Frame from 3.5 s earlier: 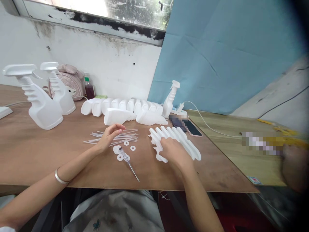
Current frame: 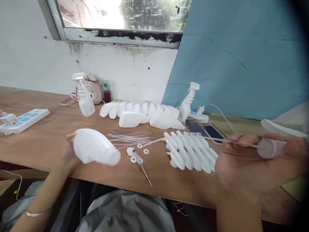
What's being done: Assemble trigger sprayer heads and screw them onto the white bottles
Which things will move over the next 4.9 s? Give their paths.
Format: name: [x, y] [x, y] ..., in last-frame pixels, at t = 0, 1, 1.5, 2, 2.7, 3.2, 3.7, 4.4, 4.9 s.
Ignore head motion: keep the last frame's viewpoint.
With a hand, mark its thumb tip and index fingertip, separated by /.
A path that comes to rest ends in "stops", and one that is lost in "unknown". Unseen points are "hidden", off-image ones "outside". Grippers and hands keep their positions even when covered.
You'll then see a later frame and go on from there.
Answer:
white trigger sprayer head: [292, 140] [257, 142] [211, 127] [166, 126] [129, 125] [128, 127] [121, 129] [104, 115] [104, 115]
thin white dip tube: [200, 137] [173, 139] [155, 139] [155, 133] [154, 126] [160, 146] [170, 181] [130, 136] hidden
right hand: [292, 135]/[268, 140] [238, 136]/[223, 136] [197, 124]/[192, 127] unknown

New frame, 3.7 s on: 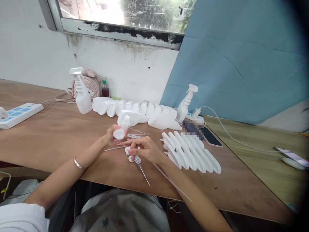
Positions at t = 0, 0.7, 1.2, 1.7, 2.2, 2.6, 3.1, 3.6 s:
white trigger sprayer head: [122, 128] [106, 113] [106, 113] [107, 116] [110, 116] [122, 122] [126, 126] [127, 127]
clear-handled screwdriver: [140, 166] [140, 166] [140, 166] [140, 166] [141, 165] [150, 120] [153, 130] [144, 134]
thin white dip tube: [170, 181] [129, 135] hidden hidden hidden hidden hidden hidden
left hand: [121, 125]/[122, 134] [104, 109]/[109, 116] [105, 110]/[108, 118] [103, 109]/[110, 118] [104, 109]/[115, 116] [121, 118]/[123, 124] [127, 123]/[128, 129] [128, 124]/[131, 129]
right hand: [128, 151]/[133, 157] [116, 135]/[114, 138] [124, 147]/[120, 131] [119, 141]/[115, 134] [130, 155]/[132, 152] [160, 119]/[159, 120] [156, 133]/[157, 129] [148, 137]/[146, 132]

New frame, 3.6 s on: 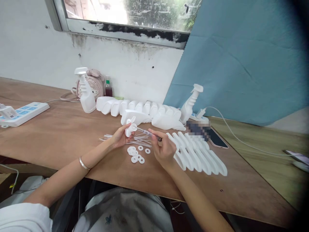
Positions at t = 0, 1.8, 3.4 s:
white trigger sprayer head: [131, 126] [134, 132] [154, 134]
clear-handled screwdriver: [149, 133] hidden [164, 187]
left hand: [132, 123]/[135, 129] [136, 130]/[135, 135] [153, 135]/[149, 133]

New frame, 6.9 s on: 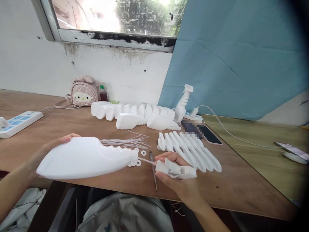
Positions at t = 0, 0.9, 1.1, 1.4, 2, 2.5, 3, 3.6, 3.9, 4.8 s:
white plastic bottle: [84, 159] [81, 147] [80, 145] [72, 129] [73, 139] [86, 125] [95, 122] [87, 143] stops
white trigger sprayer head: [175, 170] [182, 161] [175, 161] [171, 158] [167, 159] [161, 158] [162, 157] [159, 158] [156, 158] [167, 163]
thin white dip tube: [146, 161] [138, 134] [134, 138] [134, 138] [133, 141] [126, 142] [123, 142] [126, 148] [124, 150] [115, 148]
right hand: [158, 171]/[161, 165] [170, 156]/[173, 150] [164, 157]/[167, 152] [160, 158]/[163, 152] [156, 158]/[160, 153] [153, 159]/[156, 152] [152, 159]/[155, 152] [150, 163]/[154, 155] [151, 164]/[152, 155] [157, 163]/[159, 158]

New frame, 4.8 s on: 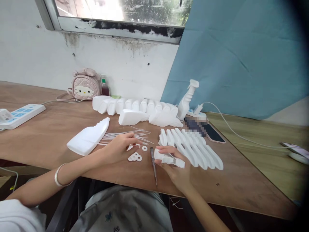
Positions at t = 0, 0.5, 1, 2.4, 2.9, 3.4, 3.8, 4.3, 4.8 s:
white plastic bottle: [87, 138] [83, 138] [84, 127] [96, 115] stops
white trigger sprayer head: [169, 159] [165, 160] [162, 160] [162, 156] [144, 162] [130, 157] [136, 166] [137, 168] [139, 172]
clear-handled screwdriver: [154, 165] [154, 165] [154, 165] [154, 165] [154, 163] [154, 162] [168, 160] [153, 193] [164, 160]
left hand: [138, 145]/[143, 144] [118, 135]/[116, 129] [74, 135]/[75, 128] [86, 115]/[80, 106] [137, 177]/[142, 153] [133, 161]/[135, 154] [138, 171]/[140, 165] [139, 173]/[140, 167] [140, 178]/[144, 168]
right hand: [158, 159]/[161, 154] [155, 160]/[157, 156] [152, 161]/[154, 155] [151, 158]/[156, 151] [139, 168]/[139, 159] [150, 160]/[152, 156] [169, 160]/[170, 156] [149, 186]/[145, 187] [163, 163]/[165, 159]

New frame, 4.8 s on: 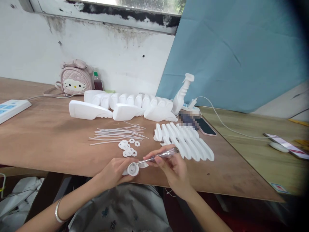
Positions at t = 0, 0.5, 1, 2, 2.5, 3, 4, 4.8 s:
white trigger sprayer head: [134, 168] [132, 164] [130, 161] [130, 162] [130, 161] [134, 170] [132, 167] [132, 164]
clear-handled screwdriver: [158, 156] [161, 154] [163, 157] [167, 164] [150, 177] [155, 158] stops
left hand: [135, 174]/[139, 164] [134, 169]/[138, 159] [132, 165]/[135, 155] [134, 166]/[135, 159] [134, 167]/[132, 164] [135, 176]/[136, 167] [134, 173]/[134, 167] [134, 170]/[133, 164]
right hand: [158, 158]/[159, 154] [165, 154]/[166, 152] [146, 223]/[139, 214] [173, 159]/[158, 157] [147, 177]/[144, 171] [158, 153]/[153, 159] [157, 157]/[152, 161] [154, 157]/[150, 159]

